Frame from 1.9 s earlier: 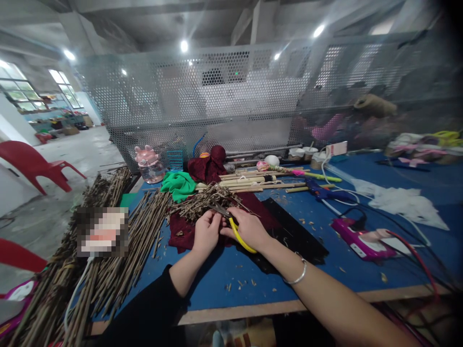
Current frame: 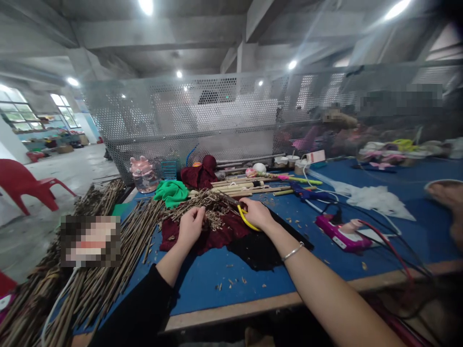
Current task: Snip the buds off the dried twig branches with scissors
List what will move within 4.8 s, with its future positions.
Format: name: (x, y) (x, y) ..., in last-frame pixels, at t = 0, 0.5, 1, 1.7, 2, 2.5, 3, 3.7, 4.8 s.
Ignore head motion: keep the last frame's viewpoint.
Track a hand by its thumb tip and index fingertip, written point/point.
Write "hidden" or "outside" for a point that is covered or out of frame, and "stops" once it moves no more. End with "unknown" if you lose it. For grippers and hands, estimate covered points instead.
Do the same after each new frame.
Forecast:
yellow-handled scissors: (239, 209) (241, 210) (241, 204) (238, 205) (238, 205) (246, 200) (241, 203) (231, 211) (235, 207)
left hand: (205, 208)/(205, 220) (204, 208)/(205, 213) (212, 212)/(213, 219) (215, 217)/(212, 228) (217, 220)/(211, 232) (207, 211)/(202, 225) (213, 211)/(210, 215) (220, 215)/(218, 218) (219, 220)/(221, 213)
right hand: (244, 212)/(239, 205) (246, 213)/(239, 207) (234, 214)/(233, 199) (227, 214)/(228, 205) (228, 213)/(227, 205) (234, 208)/(236, 199) (237, 207)/(238, 199) (220, 221)/(222, 211) (221, 215)/(226, 204)

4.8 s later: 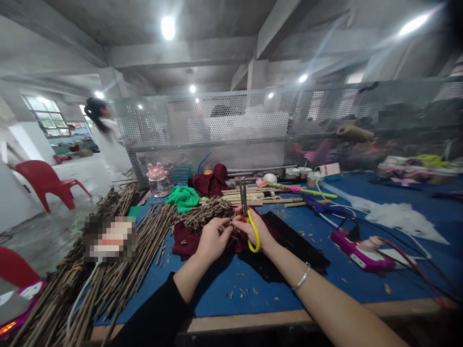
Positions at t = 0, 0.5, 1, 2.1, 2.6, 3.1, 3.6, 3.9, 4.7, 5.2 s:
yellow-handled scissors: (247, 215) (246, 216) (234, 227) stops
small dried twig with buds: (229, 224) (232, 224) (224, 220) (221, 219) (222, 220) (221, 218) stops
left hand: (230, 227)/(232, 220) (235, 226)/(237, 232) (227, 222)/(230, 219) (224, 221)/(228, 221) (226, 221)/(230, 222) (222, 219)/(225, 224) (223, 220)/(227, 221) (221, 220)/(224, 223) (218, 218)/(220, 224) (220, 219)/(221, 227)
right hand: (233, 222)/(238, 212) (233, 220)/(236, 212) (225, 239)/(227, 216) (224, 239)/(227, 218) (223, 241)/(226, 218) (225, 238)/(228, 224) (223, 238)/(227, 224) (222, 242)/(227, 220) (224, 242)/(226, 222) (225, 240)/(228, 228)

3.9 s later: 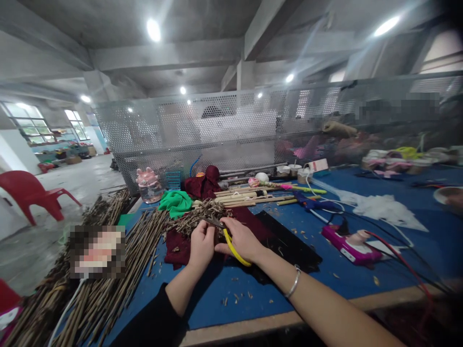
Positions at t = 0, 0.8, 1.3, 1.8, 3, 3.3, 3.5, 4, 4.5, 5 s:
yellow-handled scissors: (226, 233) (227, 234) (228, 233) (240, 219) (235, 222) (246, 209) (233, 218) (231, 224) (228, 231) (229, 230)
small dried twig with buds: hidden hidden hidden hidden hidden (231, 220) (223, 229) (216, 225) (216, 224) (220, 228)
left hand: (213, 224)/(217, 226) (210, 222)/(213, 229) (211, 223)/(214, 232) (206, 225)/(206, 229) (214, 231)/(216, 231) (221, 226)/(223, 228) (224, 225)/(226, 226) (216, 221)/(216, 223) (218, 223)/(219, 223) (225, 228)/(225, 230)
right hand: (215, 246)/(219, 223) (217, 247)/(219, 226) (218, 245)/(221, 231) (241, 225)/(236, 216) (240, 226)/(232, 216) (233, 218)/(236, 206) (222, 234)/(223, 210) (221, 232)/(222, 218) (219, 244)/(220, 225) (220, 244)/(220, 223)

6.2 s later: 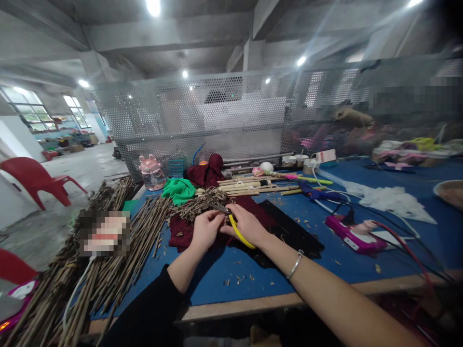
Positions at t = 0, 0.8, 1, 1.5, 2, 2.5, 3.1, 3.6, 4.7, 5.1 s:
left hand: (226, 214)/(228, 215) (225, 213)/(227, 221) (222, 212)/(224, 218) (223, 211)/(226, 219) (223, 213)/(226, 221) (220, 213)/(223, 220) (218, 210)/(220, 219) (221, 212)/(223, 218) (222, 213)/(224, 219) (217, 211)/(219, 218)

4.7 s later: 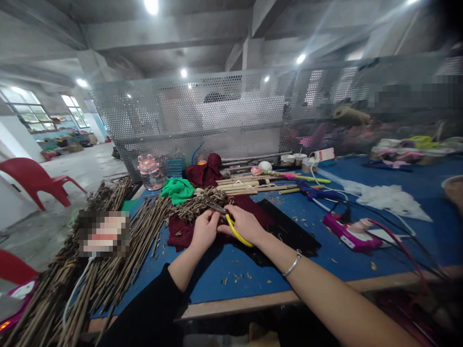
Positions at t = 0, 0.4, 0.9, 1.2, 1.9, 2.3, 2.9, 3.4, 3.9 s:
yellow-handled scissors: (229, 218) (228, 217) (229, 220) (234, 205) (244, 200) (243, 205) (237, 204) (236, 205) (240, 204)
left hand: (219, 212)/(222, 219) (214, 210)/(217, 218) (215, 211)/(216, 221) (211, 208)/(212, 224) (221, 217)/(219, 228) (215, 205)/(215, 205) (216, 207)/(211, 205) (223, 212)/(218, 211) (216, 214)/(221, 206)
right hand: (219, 227)/(223, 212) (220, 225)/(224, 214) (223, 224)/(225, 217) (234, 209)/(229, 196) (243, 211)/(237, 190) (240, 220)/(231, 199) (225, 217)/(231, 198) (225, 217)/(228, 203) (226, 212)/(232, 202)

